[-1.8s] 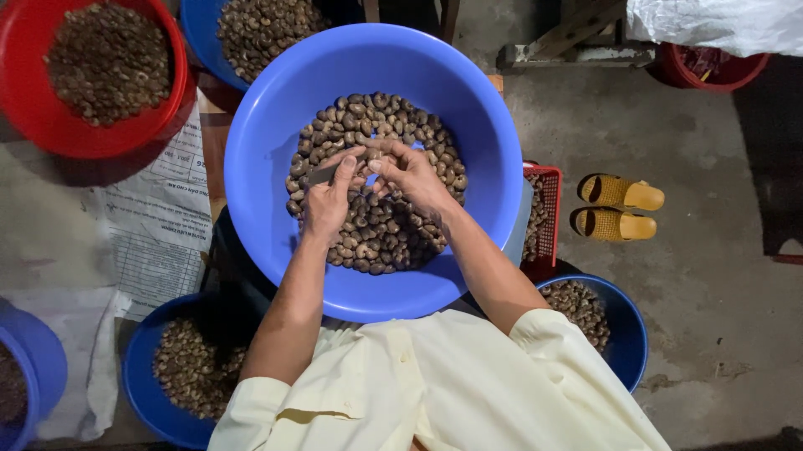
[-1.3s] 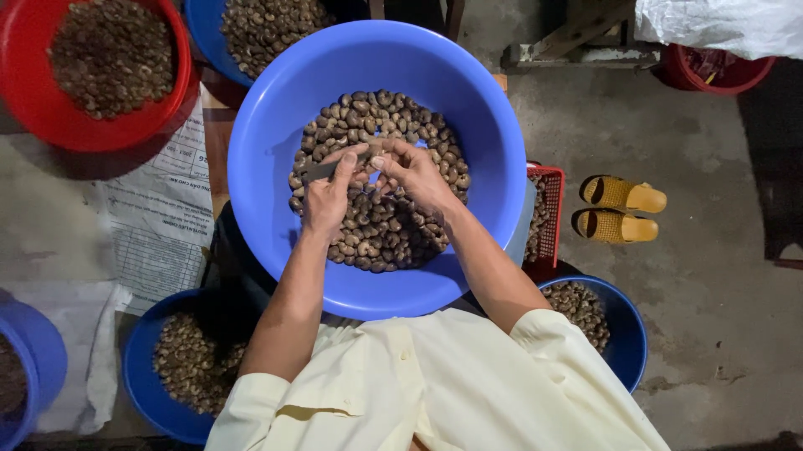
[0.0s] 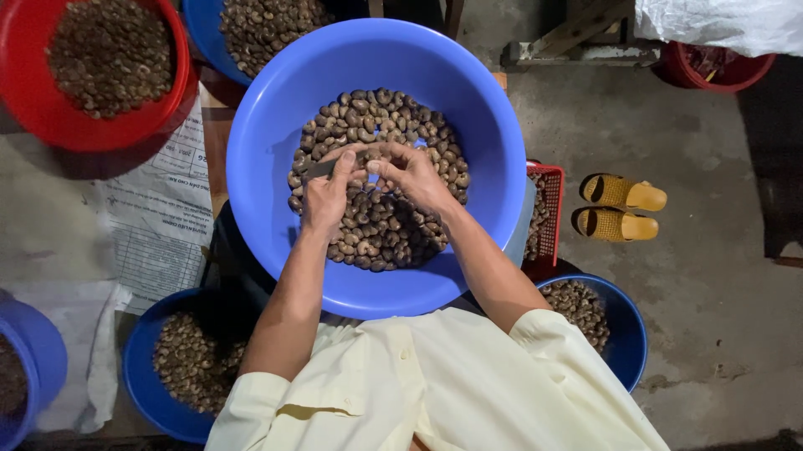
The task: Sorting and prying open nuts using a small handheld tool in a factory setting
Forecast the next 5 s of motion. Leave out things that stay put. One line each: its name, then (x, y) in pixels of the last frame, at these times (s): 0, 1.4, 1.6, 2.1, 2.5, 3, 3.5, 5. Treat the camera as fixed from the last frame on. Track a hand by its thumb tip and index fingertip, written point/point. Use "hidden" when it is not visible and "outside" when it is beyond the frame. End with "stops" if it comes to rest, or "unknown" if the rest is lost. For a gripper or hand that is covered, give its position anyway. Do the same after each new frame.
small flat metal knife: (324, 169) (331, 171) (327, 170) (331, 168) (328, 170) (321, 169) (333, 172) (352, 171)
handful of brown cashew nuts: (371, 157) (376, 162) (374, 162) (372, 159) (372, 156) (455, 155) hidden hidden
left hand: (353, 154)/(363, 145) (357, 154)/(367, 146) (349, 154)/(363, 140) (355, 152)/(365, 144) (352, 153)/(364, 143) (343, 153)/(356, 145) (355, 158)/(362, 152) (369, 164)/(375, 158)
right hand: (367, 162)/(368, 148) (381, 153)/(365, 157) (379, 152)/(367, 156) (377, 155)/(365, 147) (378, 157)/(366, 144) (464, 151)/(463, 133) (554, 286)/(558, 286) unknown

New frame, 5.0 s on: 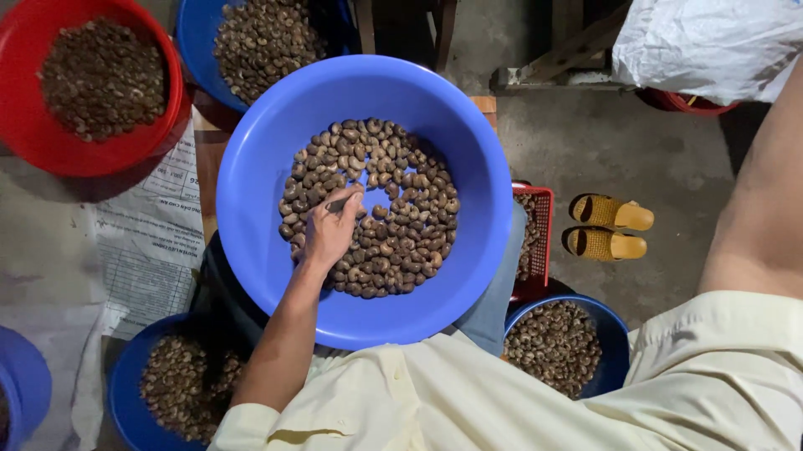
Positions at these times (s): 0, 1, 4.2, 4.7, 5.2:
small flat metal knife: (339, 204) (343, 208) (349, 212) stops

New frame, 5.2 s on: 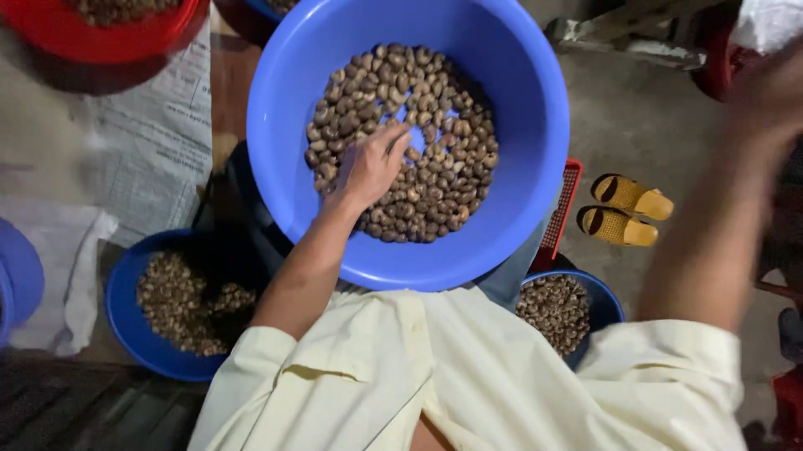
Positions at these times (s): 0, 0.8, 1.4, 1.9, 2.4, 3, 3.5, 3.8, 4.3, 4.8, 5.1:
small flat metal knife: (388, 147) (382, 137) (382, 137) (366, 134) (363, 133) (358, 131) (358, 129) (362, 131) (356, 127) stops
handful of brown cashew nuts: hidden hidden (438, 107) (413, 120) (406, 122) stops
left hand: (406, 140)/(408, 125) (396, 131)/(399, 124) (396, 134)/(396, 127) (392, 118)/(399, 107) (392, 118)/(402, 108) (388, 116)/(398, 107) (388, 115)/(397, 107) (393, 120)/(402, 112) (384, 117)/(396, 108) stops
right hand: (738, 55)/(795, 56) (421, 123)/(420, 107) (432, 127)/(431, 122) (409, 119)/(408, 114) (403, 124)/(404, 108) (403, 125)/(407, 111) (402, 128)/(410, 113) (397, 132)/(408, 116) stops

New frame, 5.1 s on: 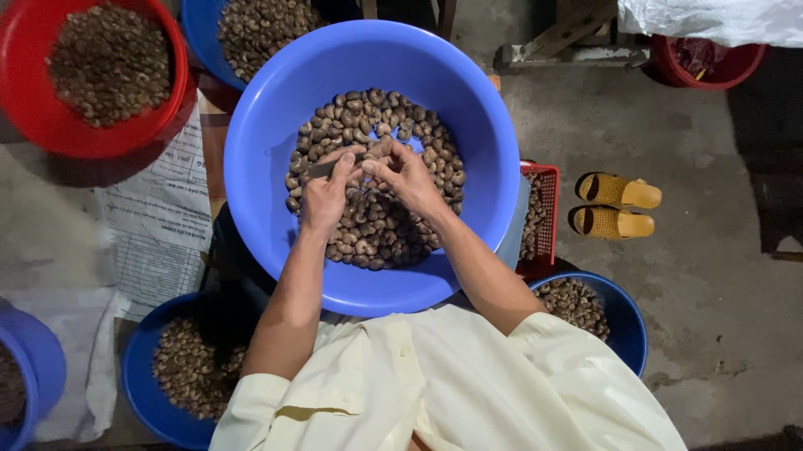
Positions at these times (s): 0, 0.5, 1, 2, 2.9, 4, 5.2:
small flat metal knife: (324, 169) (326, 170) (333, 171) (350, 175) (354, 177) (330, 172) (322, 168)
handful of brown cashew nuts: hidden hidden hidden hidden (410, 175) (379, 156) (377, 155)
left hand: (351, 155)/(361, 147) (353, 153)/(363, 146) (358, 155)/(366, 146) (367, 167)/(378, 162) (368, 165)/(371, 158) (356, 154)/(367, 144) (349, 152)/(361, 146)
right hand: (365, 164)/(369, 153) (368, 156)/(368, 155) (380, 153)/(378, 161) (571, 281)/(570, 289) (408, 191)/(405, 183) (372, 161)/(374, 146) (371, 164)/(377, 148)

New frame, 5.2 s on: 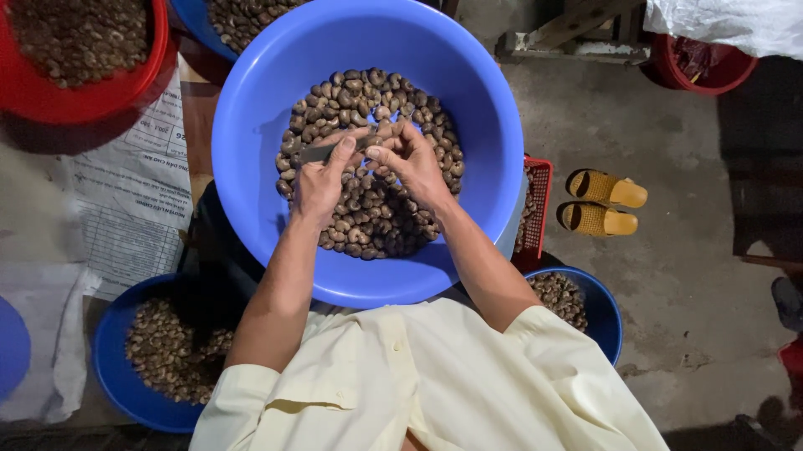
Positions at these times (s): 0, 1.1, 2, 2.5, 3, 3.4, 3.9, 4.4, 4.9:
handful of brown cashew nuts: (378, 142) (370, 150) (372, 151) (373, 147) (377, 144) (380, 143) (380, 144) (379, 146) (563, 199)
right hand: (371, 150)/(377, 134) (366, 156)/(369, 140) (367, 157)/(371, 144) (376, 147)/(368, 145) (378, 145)/(369, 143) (374, 150)/(373, 136) (369, 154)/(372, 131) (368, 156)/(377, 139) (553, 187)/(561, 185)

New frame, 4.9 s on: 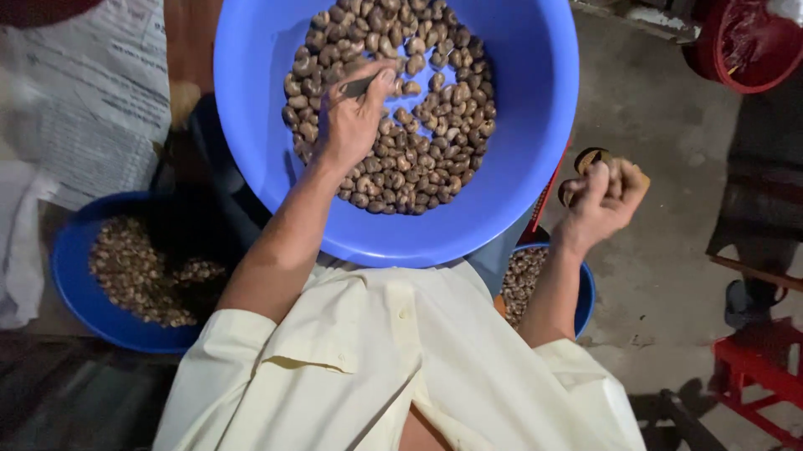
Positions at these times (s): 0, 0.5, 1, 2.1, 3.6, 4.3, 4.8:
small flat metal knife: (359, 86) (371, 88) (376, 87) (369, 88) (355, 83) (365, 88) (375, 93)
handful of brown cashew nuts: hidden hidden hidden (423, 88) (415, 84) (419, 86) (599, 168)
left hand: (386, 78)/(397, 65) (395, 83)/(401, 71) (393, 80)/(395, 64) (404, 78)/(415, 71) (398, 72)/(407, 62) (398, 74)/(411, 62) (400, 88)/(408, 77)
right hand: (599, 168)/(609, 167) (555, 261)/(560, 268) (442, 124)/(447, 102) (411, 90)/(415, 72) (406, 90)/(410, 79) (425, 84)/(411, 79) (607, 153)/(608, 145)

